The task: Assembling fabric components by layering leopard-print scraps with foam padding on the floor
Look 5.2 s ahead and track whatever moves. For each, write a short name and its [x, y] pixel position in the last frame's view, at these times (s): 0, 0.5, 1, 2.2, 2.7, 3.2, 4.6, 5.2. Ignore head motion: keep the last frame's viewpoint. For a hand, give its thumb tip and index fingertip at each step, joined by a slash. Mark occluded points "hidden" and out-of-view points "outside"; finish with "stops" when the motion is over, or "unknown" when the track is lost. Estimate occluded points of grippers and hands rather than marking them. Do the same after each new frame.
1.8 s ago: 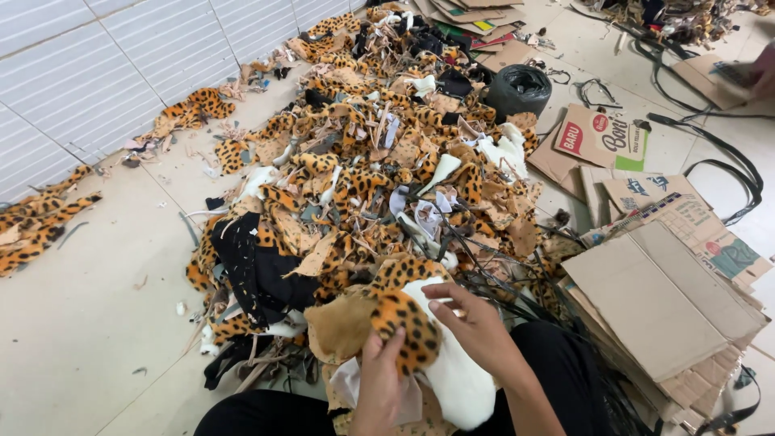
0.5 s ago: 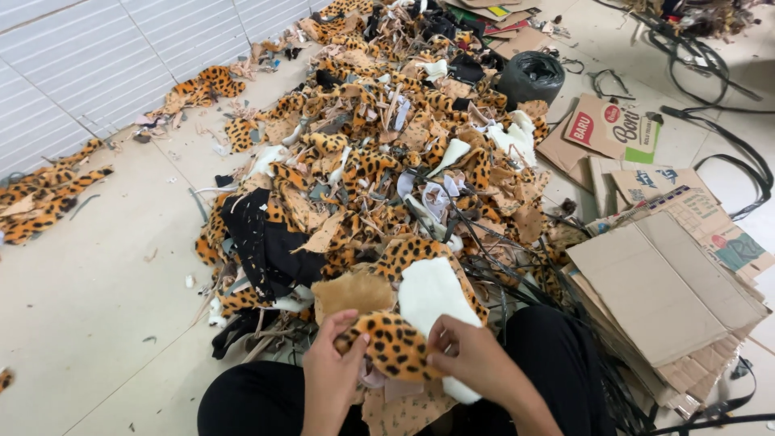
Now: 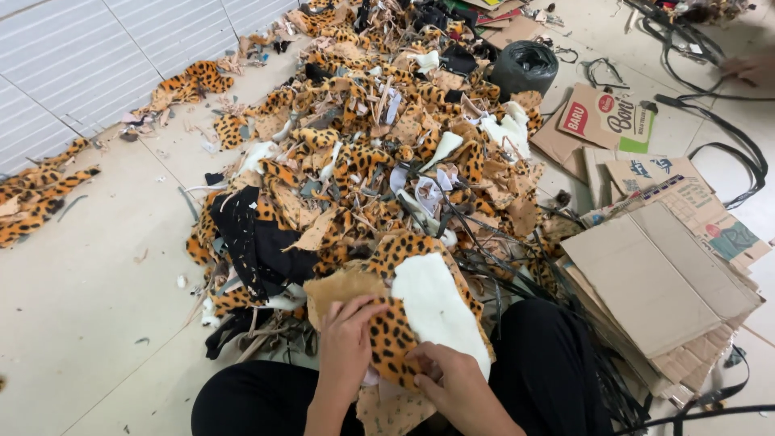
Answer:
rounded leopard-print scrap: [390, 342] [389, 324] stops
branched leopard-print strip: [315, 230] [315, 230] [315, 230] [315, 230] [315, 230] [295, 216] [376, 317] [362, 360]
left hand: [368, 320]/[386, 304] [361, 308]/[369, 283] [367, 307]/[372, 282] [384, 315]/[372, 280] [364, 311]/[341, 280] [314, 311]/[291, 291] [371, 374]/[372, 371] [383, 400]/[380, 415]
right hand: [422, 381]/[409, 362] [416, 355]/[406, 339] [421, 353]/[411, 337] [389, 314]/[392, 277] [362, 288]/[356, 271] [322, 248]/[307, 240] [400, 288]/[400, 275] [363, 331]/[350, 313]

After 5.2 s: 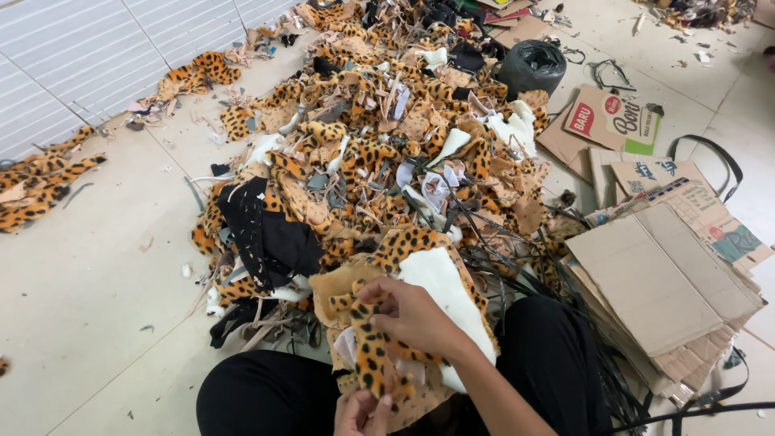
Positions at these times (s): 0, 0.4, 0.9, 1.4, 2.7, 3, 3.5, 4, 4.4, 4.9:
branched leopard-print strip: [369, 349] [368, 353] [371, 354] [373, 351] [379, 354] [384, 358] [382, 354] [381, 360] [379, 354] [378, 343]
left hand: [387, 390]/[384, 404] [387, 392]/[376, 412] [395, 394]/[378, 391] [388, 384]/[373, 392] [364, 358]/[356, 364] [365, 363]/[357, 370] [372, 366]/[366, 351] [379, 368]/[377, 361] [384, 365]/[375, 371] [387, 354]/[371, 367]
right hand: [372, 320]/[360, 301] [362, 320]/[350, 307] [364, 308]/[350, 295] [400, 397]/[399, 376] [390, 385]/[397, 387] [399, 410]/[389, 385] [404, 388]/[395, 354] [427, 390]/[430, 376] [435, 361]/[435, 358] [426, 355]/[433, 348]

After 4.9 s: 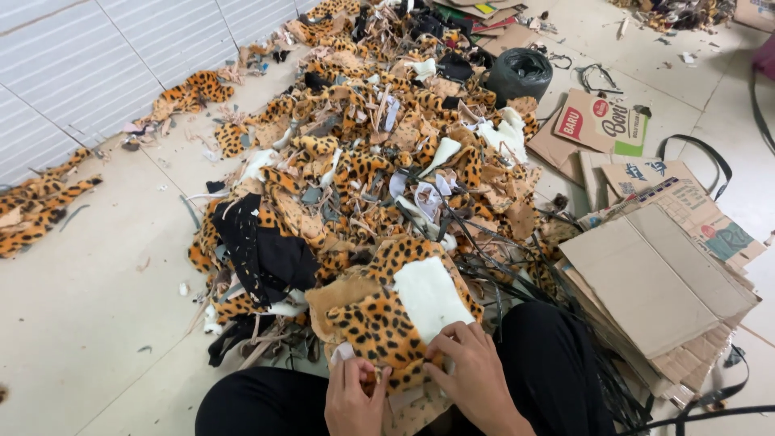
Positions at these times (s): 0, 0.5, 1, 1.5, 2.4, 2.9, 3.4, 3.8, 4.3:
branched leopard-print strip: [373, 356] [359, 335] stops
leopard-print scrap with thin tail: hidden hidden hidden hidden [295, 182] [312, 247] [363, 381] [371, 394] [383, 396]
left hand: [385, 365]/[370, 379] [370, 320]/[361, 334] [350, 277]/[350, 285] [346, 258]/[341, 261] [319, 224]/[322, 234] [325, 253]/[330, 248] [348, 363]/[334, 336] [343, 350]/[340, 340] [349, 380]/[346, 362]
right hand: [424, 365]/[431, 358] [375, 238]/[373, 236] [339, 192]/[338, 175] [349, 217]/[338, 210] [322, 223]/[325, 201] [337, 280]/[345, 255] [389, 376]/[401, 367] [398, 405]/[403, 397] [425, 405]/[420, 393]

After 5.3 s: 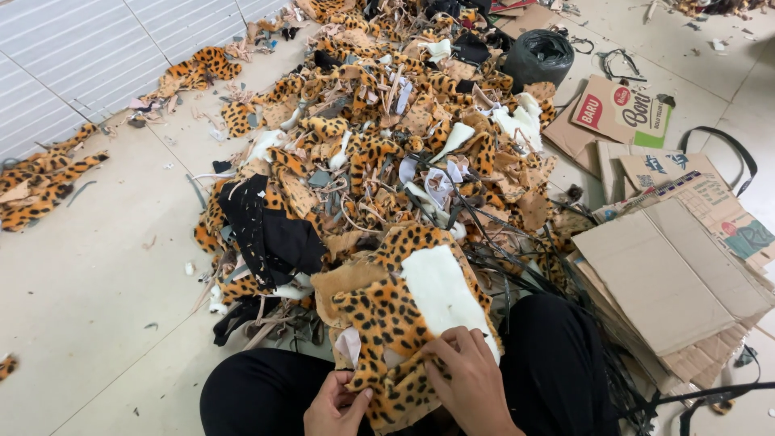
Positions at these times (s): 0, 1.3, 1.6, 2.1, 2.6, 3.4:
leopard-print scrap with thin tail: [394, 383] [381, 362] [381, 361] [398, 359] stops
left hand: [372, 384]/[363, 382] [359, 367]/[352, 370] [359, 357]/[357, 345] [347, 349]/[351, 351] [396, 332]/[376, 295] [406, 307]/[397, 270]
right hand: [427, 360]/[425, 352] [390, 353]/[393, 349] [387, 368]/[384, 350] [393, 369]/[386, 346] [406, 314]/[407, 276] [406, 297]/[408, 261]

